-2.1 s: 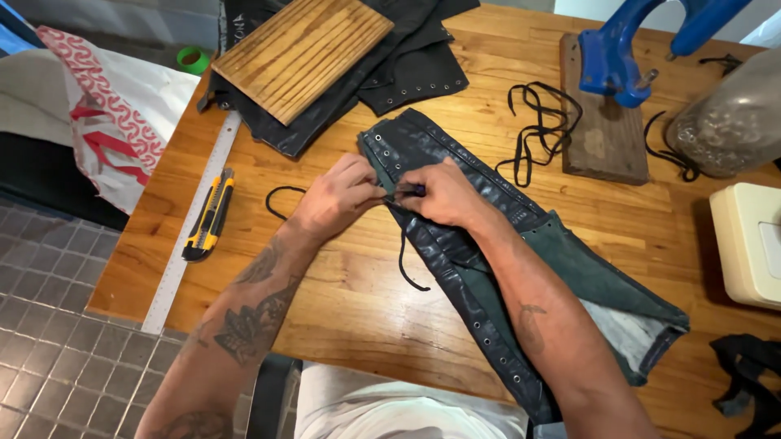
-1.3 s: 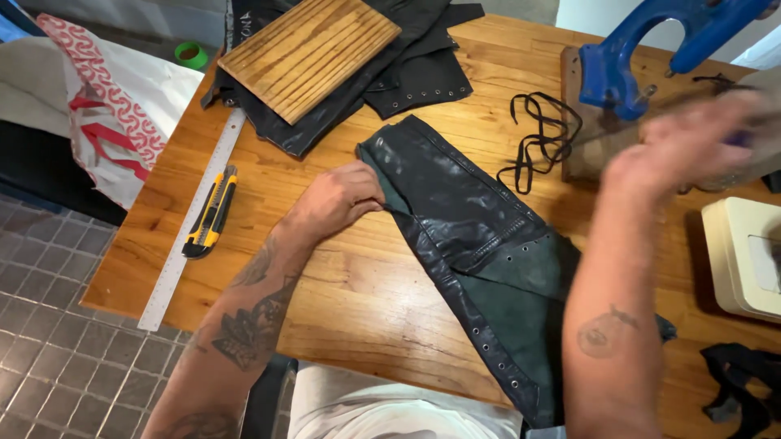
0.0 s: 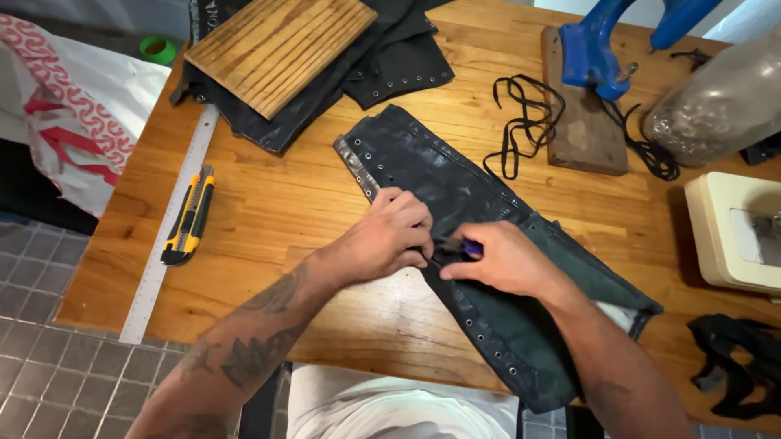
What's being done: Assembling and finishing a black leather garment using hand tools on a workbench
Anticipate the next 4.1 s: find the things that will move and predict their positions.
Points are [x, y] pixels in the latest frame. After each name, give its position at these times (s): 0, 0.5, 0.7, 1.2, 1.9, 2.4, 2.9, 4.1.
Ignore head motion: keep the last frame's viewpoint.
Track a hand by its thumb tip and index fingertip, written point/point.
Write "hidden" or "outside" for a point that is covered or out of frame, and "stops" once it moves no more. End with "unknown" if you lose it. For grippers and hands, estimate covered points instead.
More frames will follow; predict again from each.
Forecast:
purple thread snips: [461, 249] [452, 229] [445, 244] [448, 248] [444, 253] hidden hidden hidden
left hand: [430, 269]/[423, 253] [433, 244]/[421, 251] [432, 241]/[423, 249] [429, 237]/[435, 244] [430, 245]/[435, 248] [430, 244]/[438, 249] [431, 245]/[438, 250] [431, 248]/[432, 251]
right hand: [444, 277]/[449, 249] [461, 235]/[443, 244] [452, 235]/[443, 265] [452, 237]/[449, 268] [451, 239]/[444, 273] stops

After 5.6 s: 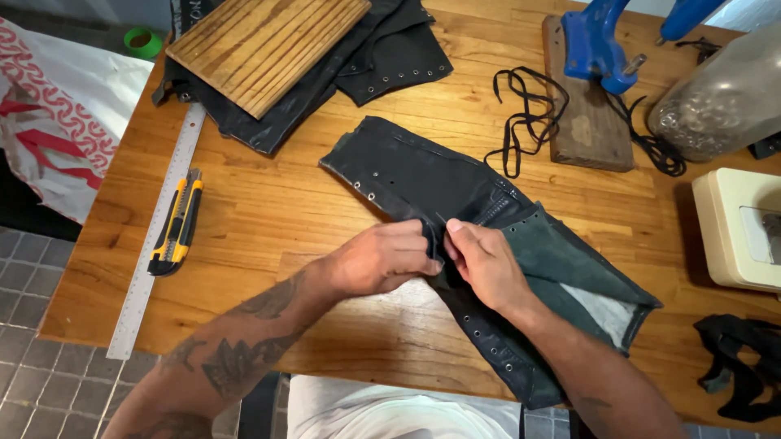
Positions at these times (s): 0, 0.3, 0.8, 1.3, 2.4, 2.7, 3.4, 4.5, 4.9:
black leather garment panel with green lining: [494, 227] [494, 228] [490, 230] [493, 228] [488, 224] [484, 219] [485, 219] [472, 241] [462, 257]
purple thread snips: [447, 232] [448, 246] [445, 245] hidden hidden hidden hidden [452, 214] [472, 212]
left hand: [434, 272]/[437, 275] [435, 272]/[438, 274] [435, 281]/[431, 281] [433, 280]/[434, 281] [429, 291]/[425, 290] [427, 289]/[428, 287] [424, 280]/[423, 284] [433, 285]/[426, 282] [418, 279]/[416, 287]
right hand: [452, 224]/[449, 262] [453, 234]/[451, 270] [447, 232]/[445, 269] [458, 230]/[455, 268] [446, 231]/[450, 267] [441, 229]/[445, 265] [436, 223]/[441, 256] [439, 251]/[460, 222] [459, 225]/[470, 209]

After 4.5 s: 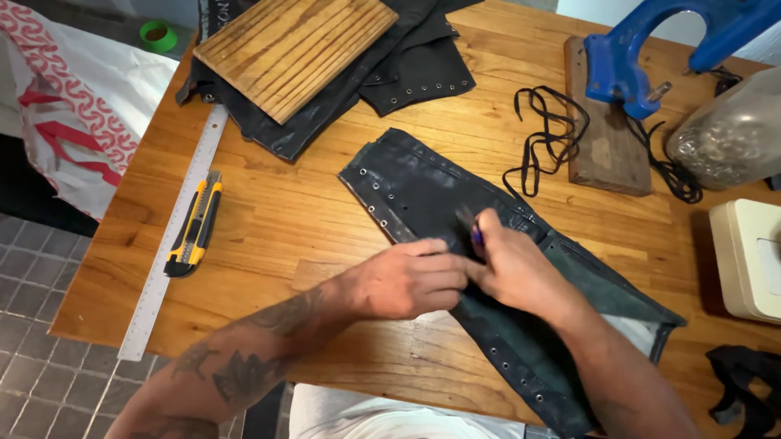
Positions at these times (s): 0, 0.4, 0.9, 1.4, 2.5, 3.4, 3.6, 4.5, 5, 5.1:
black leather garment panel with green lining: [500, 262] [483, 275] [498, 257] [463, 281] [448, 276] [450, 265] [453, 262] [468, 299] [467, 292] [462, 284]
purple thread snips: [473, 230] [493, 230] [592, 157] [580, 213] [491, 195] [527, 122] [540, 122] [525, 191] [543, 153] [550, 133]
left hand: [460, 305]/[450, 300] [439, 295]/[436, 302] [446, 351]/[439, 330] [353, 280]/[322, 274] [362, 171]/[334, 157] [345, 120]/[342, 129] [347, 120]/[347, 121] [418, 284]/[424, 274] [420, 220]/[410, 213] [396, 162]/[397, 152]
right hand: [458, 267]/[480, 238] [480, 242]/[492, 226] [572, 163]/[594, 166] [590, 239]/[595, 229] [471, 200]/[499, 201] [522, 120]/[535, 118] [536, 109]/[545, 117] [526, 221]/[542, 207] [522, 169]/[547, 174] [514, 150]/[543, 156]

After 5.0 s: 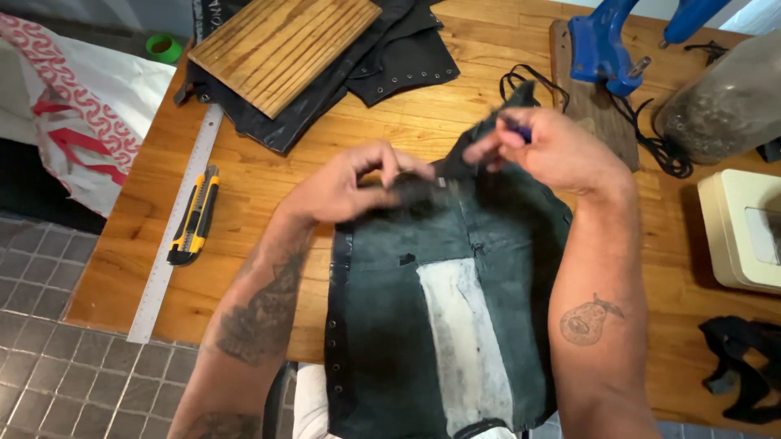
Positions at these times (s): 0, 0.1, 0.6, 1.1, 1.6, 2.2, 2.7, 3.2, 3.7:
black leather garment panel with green lining: [449, 266] [447, 260] [445, 254] [440, 258] [440, 254] [441, 253] [443, 255] [452, 248] [546, 310]
purple thread snips: [515, 128] [520, 109] [460, 119] [458, 133] [425, 177] [446, 122] [420, 150] [341, 231] [472, 177]
left hand: [402, 199]/[390, 192] [379, 147]/[381, 137] [384, 143]/[380, 123] [394, 130]/[376, 139] [373, 114]/[365, 121] [357, 113]/[366, 96] [355, 129]/[365, 101] [345, 147]/[337, 66] [377, 164]/[373, 154]
right hand: [498, 146]/[519, 148] [490, 128]/[515, 131] [422, 125]/[448, 125] [417, 147]/[445, 134] [415, 155]/[432, 161] [459, 123]/[455, 70] [421, 160]/[411, 145] [337, 239]/[351, 228] [435, 200]/[431, 193]

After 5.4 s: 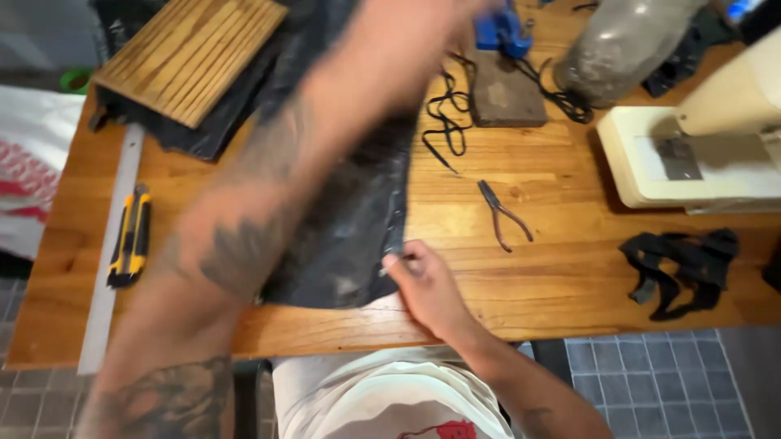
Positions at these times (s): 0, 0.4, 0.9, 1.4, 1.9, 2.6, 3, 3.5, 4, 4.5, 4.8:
black leather garment panel with green lining: [354, 195] [348, 169] [345, 170] [340, 169] [330, 175] [331, 189] stops
purple thread snips: [409, 262] [471, 238] [542, 212] [554, 227] stops
red-handled pliers: [499, 211] [499, 211] [499, 211] [491, 215] [455, 278] [418, 268] [414, 271] [401, 309] [390, 288] [391, 280] [385, 287]
left hand: [479, 50]/[481, 24] [405, 286]/[407, 259] [374, 277]/[383, 273] [356, 254]/[355, 246] [355, 281]/[366, 266] [396, 358]/[371, 378] [361, 298]/[371, 317] [356, 286]/[374, 287] [361, 296]/[364, 320] [358, 290]/[377, 288] [362, 298]/[378, 295]
right hand: [386, 266]/[387, 261] [416, 252]/[411, 249] [545, 227]/[553, 209] [501, 229]/[506, 220] [450, 287]/[448, 286] [398, 259]/[423, 277] [400, 270]/[408, 291] [409, 322]/[405, 291] [424, 306]/[413, 264] [425, 303]/[405, 263] [415, 301]/[408, 270]

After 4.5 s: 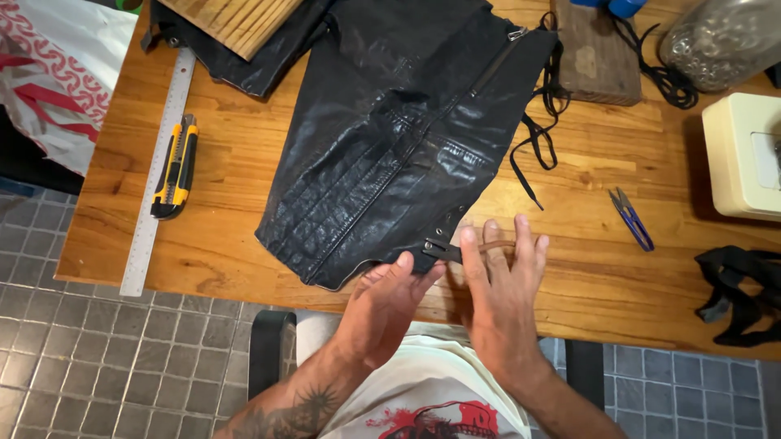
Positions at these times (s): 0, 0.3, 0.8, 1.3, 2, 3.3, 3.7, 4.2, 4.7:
red-handled pliers: [461, 252] [459, 262] [461, 264] [463, 259] [461, 260] [465, 239] [480, 257] [481, 271] [444, 221]
left hand: [408, 255]/[429, 256] [413, 265]/[431, 264] [418, 266]/[422, 290] [425, 259]/[442, 272] [456, 270]/[442, 244] [446, 233]/[411, 212] [409, 233]/[418, 242] [397, 230]/[404, 269] [393, 223]/[395, 262]
right hand: [477, 280]/[464, 235] [469, 277]/[468, 242] [463, 265]/[469, 250] [453, 252]/[471, 267] [448, 253]/[475, 258] [471, 222]/[481, 232] [478, 238]/[467, 236] [469, 262]/[461, 247] [446, 203]/[431, 172]

